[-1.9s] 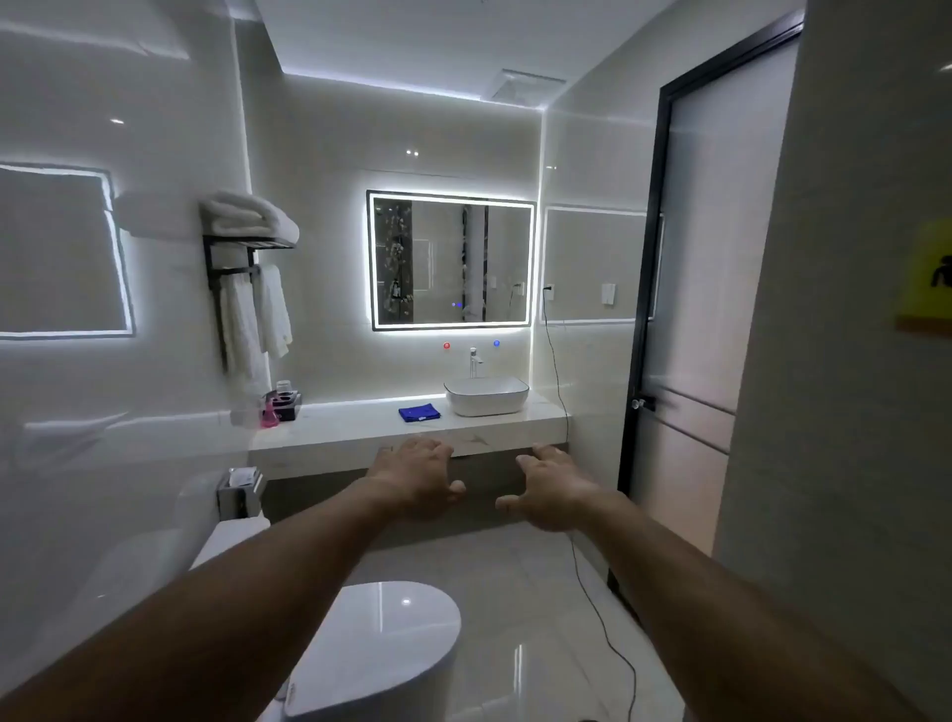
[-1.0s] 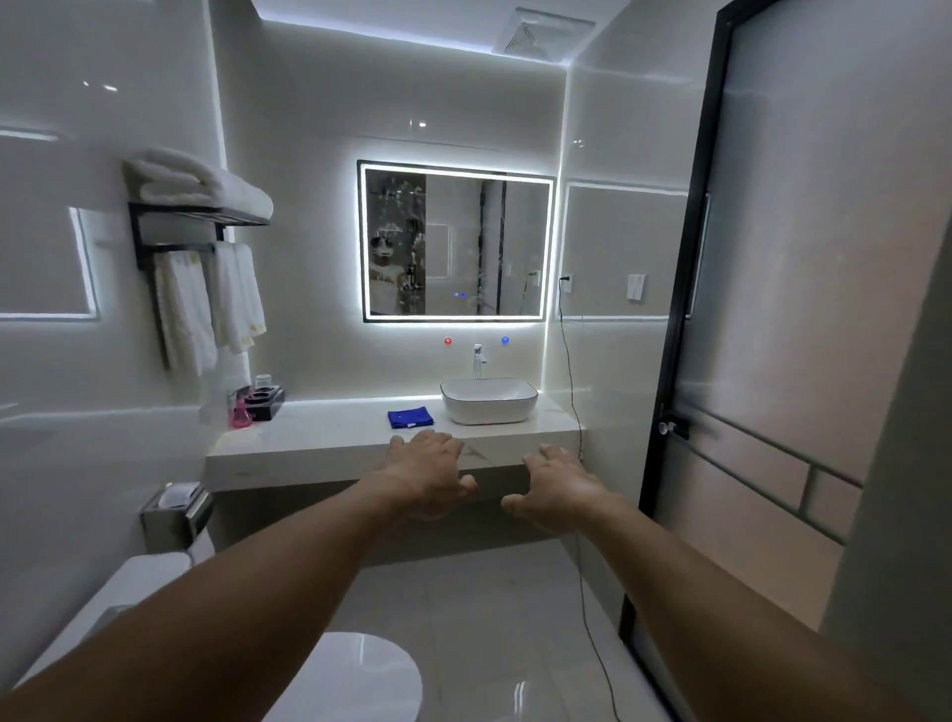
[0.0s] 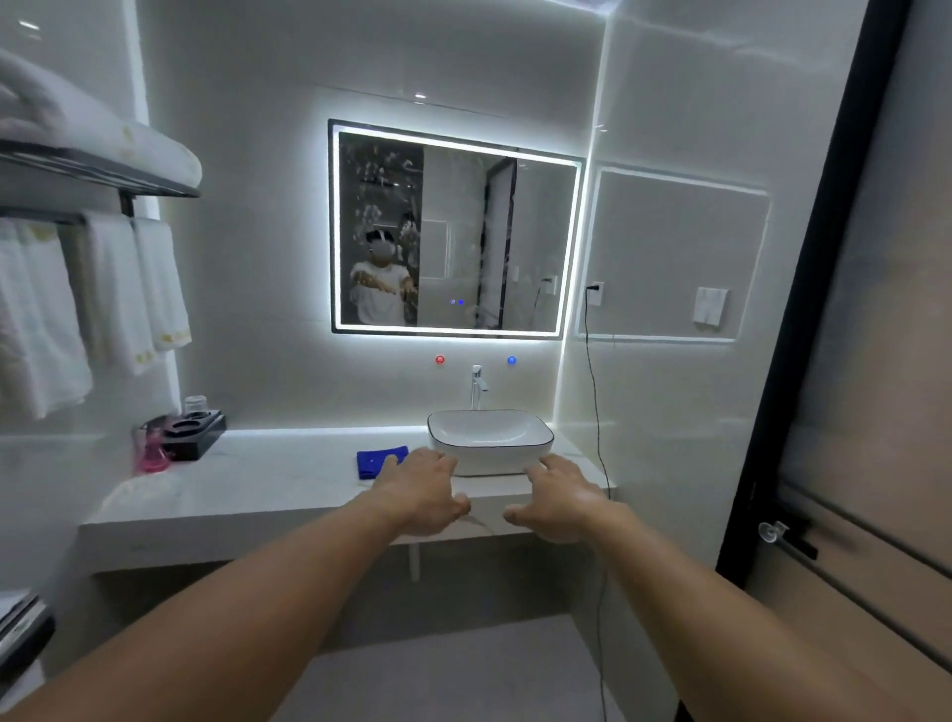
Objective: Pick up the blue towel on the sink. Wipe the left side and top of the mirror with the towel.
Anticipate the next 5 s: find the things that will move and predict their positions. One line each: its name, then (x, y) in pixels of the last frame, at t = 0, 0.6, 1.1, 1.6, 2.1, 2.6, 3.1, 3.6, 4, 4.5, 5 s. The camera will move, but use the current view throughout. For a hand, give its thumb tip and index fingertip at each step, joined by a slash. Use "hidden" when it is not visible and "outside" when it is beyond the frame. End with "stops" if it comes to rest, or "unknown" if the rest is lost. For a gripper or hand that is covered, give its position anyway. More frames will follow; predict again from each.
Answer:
blue towel: (378, 462) (378, 462) (378, 462) (378, 462) (378, 462) (378, 462) (388, 461) (382, 441) (358, 369) (349, 307) (355, 300)
left hand: (468, 492)/(455, 456) (453, 416)/(442, 400) (419, 385)/(411, 374) (406, 368)/(398, 356) (384, 373)/(377, 368) (380, 421)/(378, 414) (377, 454)/(375, 455) (370, 439)/(369, 440) (351, 376)/(349, 375) (345, 300)/(343, 301) (344, 299)/(343, 293)
right hand: (502, 507)/(528, 462) (472, 426)/(484, 401) (438, 389)/(448, 371) (417, 369)/(422, 355) (388, 374)/(396, 365) (390, 417)/(396, 414) (394, 450)/(394, 453) (390, 435)/(389, 438) (378, 374)/(375, 377) (369, 309)/(369, 305) (349, 317)/(356, 299)

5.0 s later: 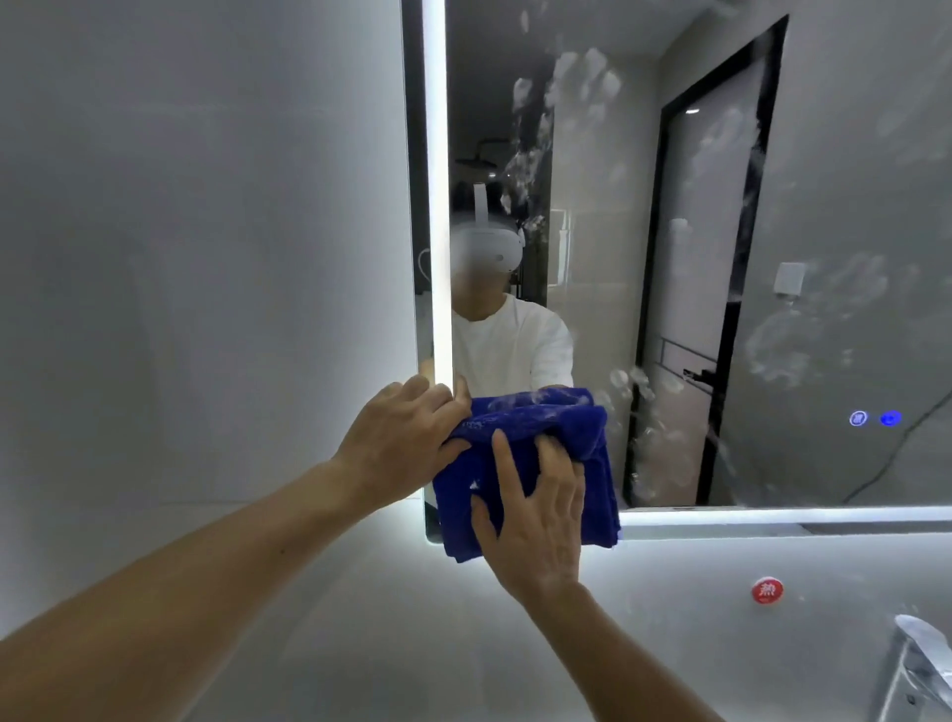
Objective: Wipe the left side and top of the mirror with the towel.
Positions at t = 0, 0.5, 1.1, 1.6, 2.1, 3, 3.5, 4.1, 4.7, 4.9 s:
blue towel: (524, 476) (506, 488) (481, 418) (460, 420) (522, 505) (463, 498) (469, 501) (471, 438) (478, 376) (479, 365)
left hand: (465, 436)/(460, 415) (412, 363)/(425, 326) (361, 337)/(342, 274) (355, 340)/(336, 275) (371, 363)/(354, 294) (339, 360)/(318, 291) (344, 368)/(322, 299) (346, 367)/(322, 299) (349, 357)/(328, 289) (352, 345)/(328, 275)
right hand: (481, 491)/(507, 430) (438, 506)/(461, 434) (435, 424)/(434, 367) (410, 430)/(417, 370) (495, 533)/(466, 486) (419, 513)/(410, 459) (421, 523)/(417, 469) (413, 456)/(425, 394) (428, 364)/(441, 316) (424, 380)/(438, 316)

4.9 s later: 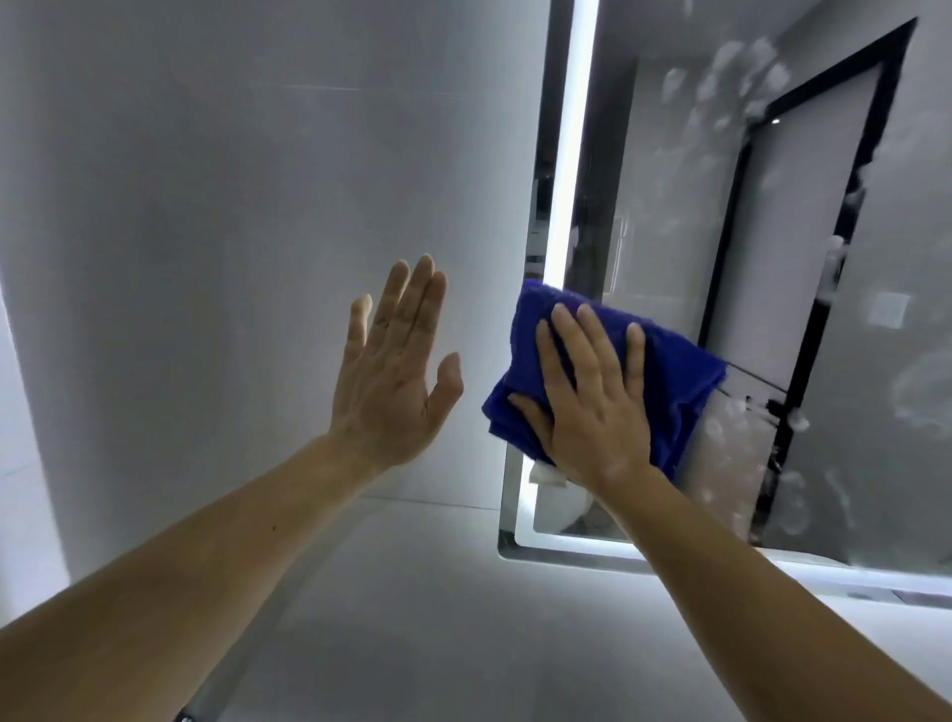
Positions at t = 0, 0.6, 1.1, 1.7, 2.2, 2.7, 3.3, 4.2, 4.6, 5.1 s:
blue towel: (602, 381) (634, 279) (654, 135) (646, 219) outside (667, 61) outside outside outside (691, 85)
left hand: (456, 344)/(438, 270) (472, 225)/(456, 142) (502, 119)/(489, 20) (515, 0)/outside outside outside outside outside outside outside
right hand: (520, 388)/(542, 321) (554, 262)/(567, 193) (568, 98)/(622, 12) (570, 186)/(593, 119) outside outside outside outside outside (612, 34)/outside

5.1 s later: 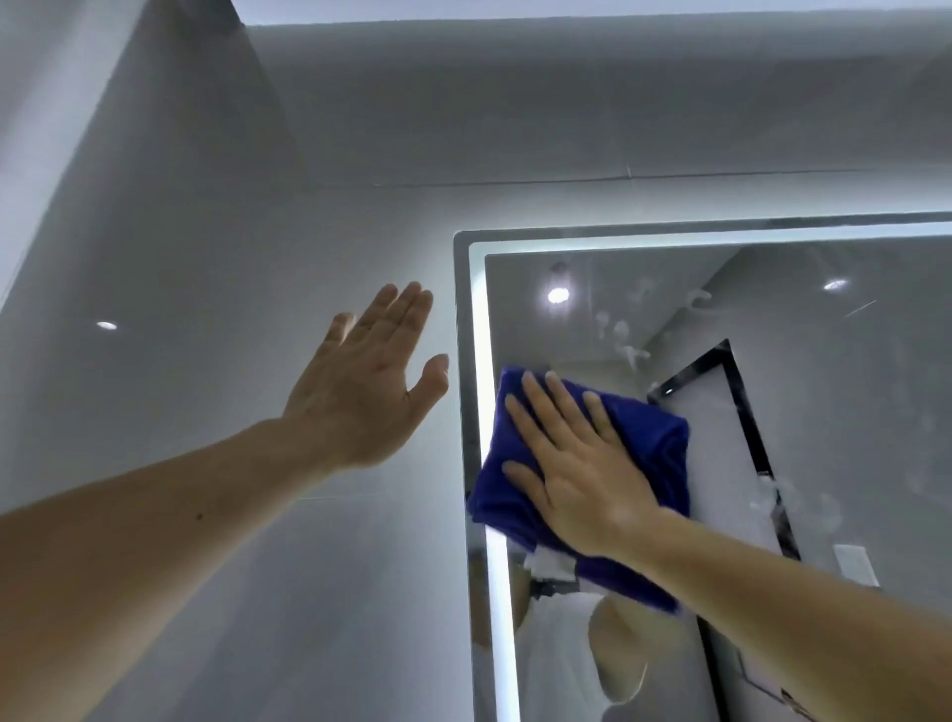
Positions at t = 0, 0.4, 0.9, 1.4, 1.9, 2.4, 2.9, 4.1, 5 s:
blue towel: (583, 482) (561, 414) (580, 669) outside (549, 422) (570, 623) outside outside outside
left hand: (442, 343)/(424, 277) (451, 413)/(438, 336) (447, 534)/(428, 447) (485, 603)/(462, 503) (427, 479)/(405, 392) (455, 609)/(433, 515) outside/(499, 640) outside/(576, 639) outside/(540, 612)
right hand: (512, 452)/(519, 384) (483, 388)/(511, 330) (493, 658)/(517, 569) outside (482, 392)/(505, 336) (475, 617)/(506, 532) outside outside outside

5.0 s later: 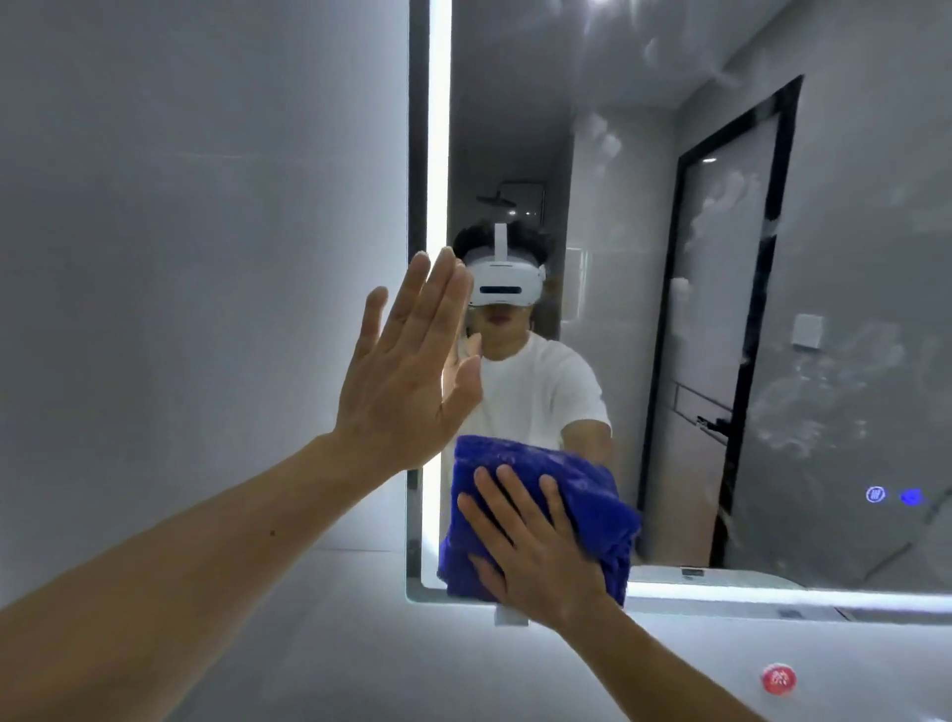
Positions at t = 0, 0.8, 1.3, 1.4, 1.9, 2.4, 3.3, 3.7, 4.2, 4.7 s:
blue towel: (538, 525) (621, 149) (607, 346) (615, 305) outside (637, 142) (573, 95) outside (625, 55) (600, 323)
left hand: (481, 344)/(461, 266) (501, 225)/(473, 129) (509, 172)/(490, 68) (518, 140)/(498, 29) (488, 37)/outside outside outside outside (527, 30)/outside (530, 151)/(506, 53)
right hand: (483, 539)/(473, 488) (563, 103)/(605, 30) (543, 331)/(557, 272) (553, 278)/(569, 214) outside (560, 125)/(576, 27) (486, 81)/outside outside (532, 23)/outside (531, 322)/(547, 256)

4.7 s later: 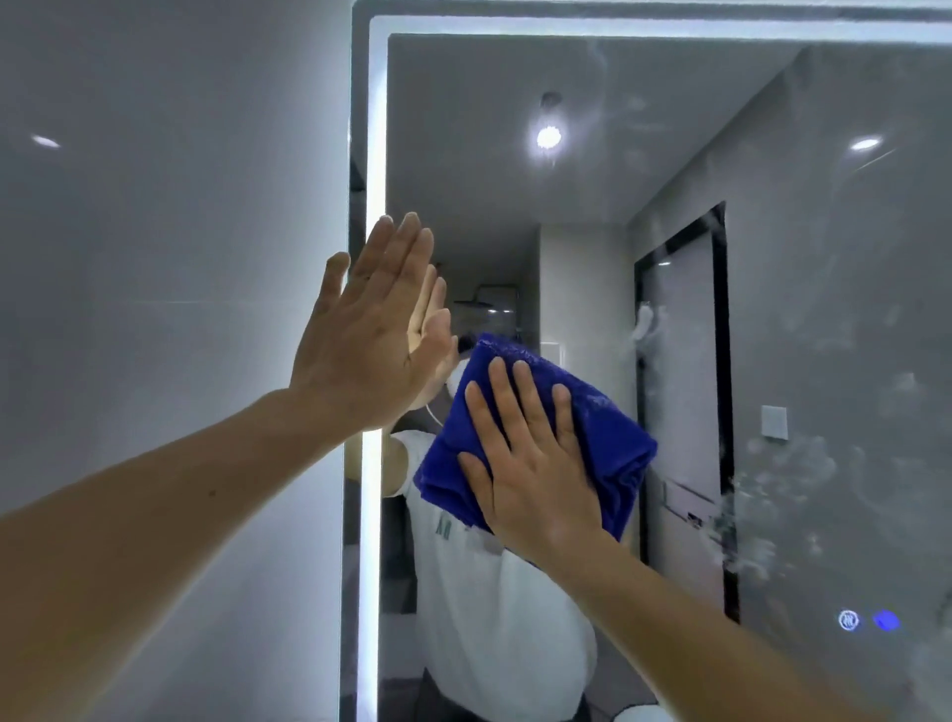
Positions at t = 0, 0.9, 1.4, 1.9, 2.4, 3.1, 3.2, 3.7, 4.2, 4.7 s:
blue towel: (535, 447) (557, 398) (578, 695) (674, 596) (648, 546) (688, 325) (684, 273) (633, 447) (666, 212) (646, 257)
left hand: (441, 303)/(421, 223) (438, 452)/(416, 375) (506, 514)/(495, 437) (550, 495)/(538, 418) (543, 456)/(533, 378) (596, 366)/(556, 287) (615, 344)/(555, 266) (562, 292)/(544, 200) (544, 243)/(533, 148) (548, 184)/(525, 98)
right hand: (468, 448)/(480, 383) (490, 380)/(517, 319) (516, 707)/(515, 638) (606, 602)/(586, 540) (582, 549)/(601, 477) (638, 292)/(662, 232) (635, 236)/(666, 179) (562, 453)/(577, 382) (608, 175)/(647, 108) (577, 233)/(599, 163)

